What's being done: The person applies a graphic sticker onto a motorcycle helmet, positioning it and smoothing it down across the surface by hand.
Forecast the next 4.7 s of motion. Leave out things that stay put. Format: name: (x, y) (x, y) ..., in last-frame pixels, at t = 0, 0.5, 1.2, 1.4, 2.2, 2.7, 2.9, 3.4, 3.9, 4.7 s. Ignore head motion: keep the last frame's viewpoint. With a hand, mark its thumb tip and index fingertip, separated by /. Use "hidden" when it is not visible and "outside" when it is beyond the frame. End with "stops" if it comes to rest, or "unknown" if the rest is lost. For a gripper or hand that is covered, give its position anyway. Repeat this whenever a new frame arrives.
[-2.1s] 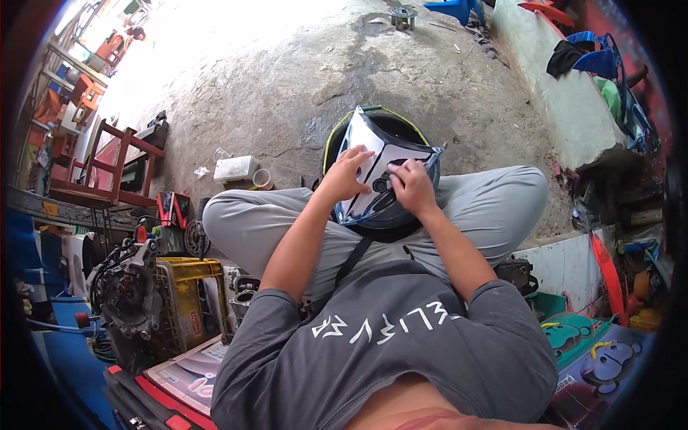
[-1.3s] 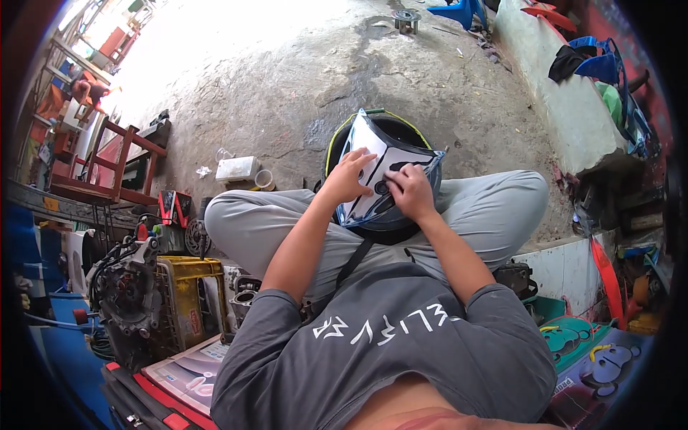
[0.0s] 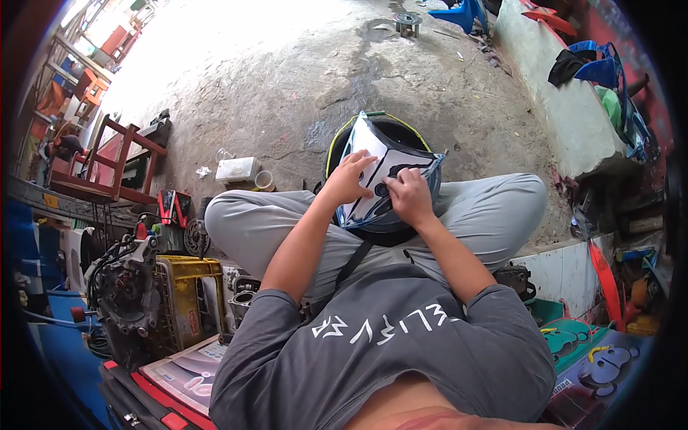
right hand: (389, 188)/(386, 180) (401, 173)/(399, 165) (394, 180)/(391, 172) (398, 174)/(396, 165) (396, 179)/(393, 171) (393, 179)/(390, 171) (392, 182)/(388, 174) (399, 176)/(395, 167) (395, 183)/(388, 177) (402, 170)/(399, 161)

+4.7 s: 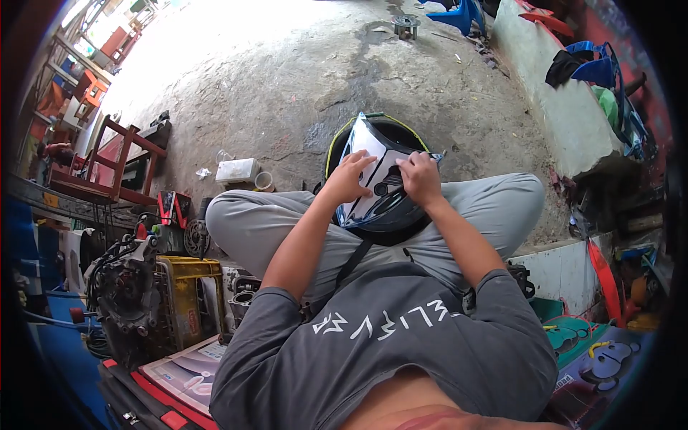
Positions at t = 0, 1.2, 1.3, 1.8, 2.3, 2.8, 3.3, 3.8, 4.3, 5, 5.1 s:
right hand: (401, 170)/(398, 161) (388, 185)/(382, 179) (398, 169)/(394, 163) (392, 179)/(387, 173) (392, 177)/(388, 170) (391, 180)/(386, 174) (397, 172)/(394, 166) (392, 182)/(386, 176) (400, 172)/(393, 164) (393, 179)/(386, 172) (396, 173)/(391, 166)

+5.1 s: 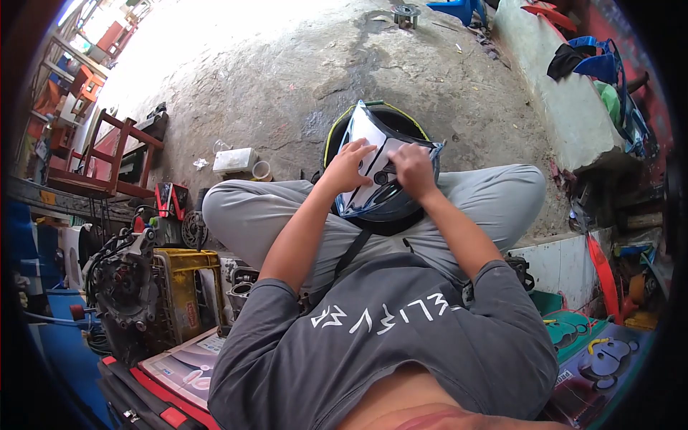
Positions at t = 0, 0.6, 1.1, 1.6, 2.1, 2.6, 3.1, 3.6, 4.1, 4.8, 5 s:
right hand: (396, 162)/(391, 155) (394, 166)/(388, 160) (395, 166)/(389, 160) (400, 160)/(393, 152) (394, 169)/(386, 161) (400, 154)/(395, 148) (389, 172)/(383, 167) (395, 158)/(392, 150) (389, 168)/(386, 164) (388, 171)/(384, 166) (396, 161)/(392, 154)

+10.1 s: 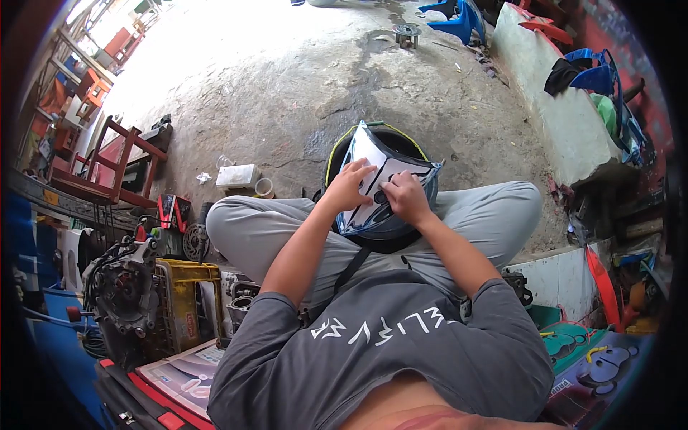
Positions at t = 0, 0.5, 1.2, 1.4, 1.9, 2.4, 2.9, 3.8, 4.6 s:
right hand: (387, 188)/(385, 183) (398, 173)/(396, 167) (395, 179)/(391, 173) (392, 184)/(388, 177) (391, 184)/(388, 179) (395, 179)/(391, 173) (390, 188)/(386, 182) (388, 189)/(383, 184) (396, 177)/(395, 172)

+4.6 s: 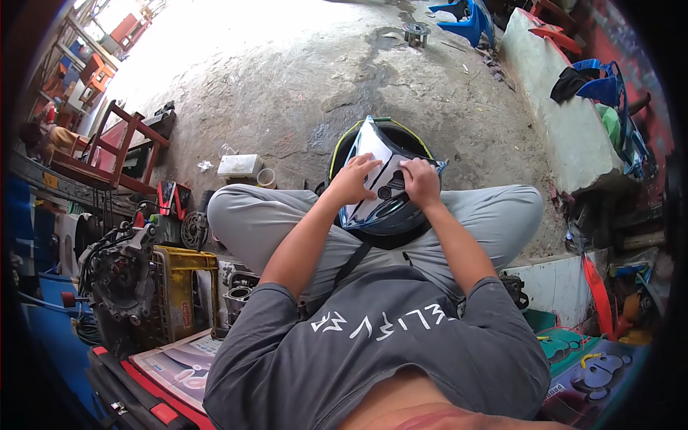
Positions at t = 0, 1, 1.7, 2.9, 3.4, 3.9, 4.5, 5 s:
right hand: (401, 173)/(400, 168) (400, 172)/(399, 168) (396, 179)/(393, 174) (405, 171)/(402, 164) (391, 186)/(388, 182) (402, 174)/(397, 167) stops

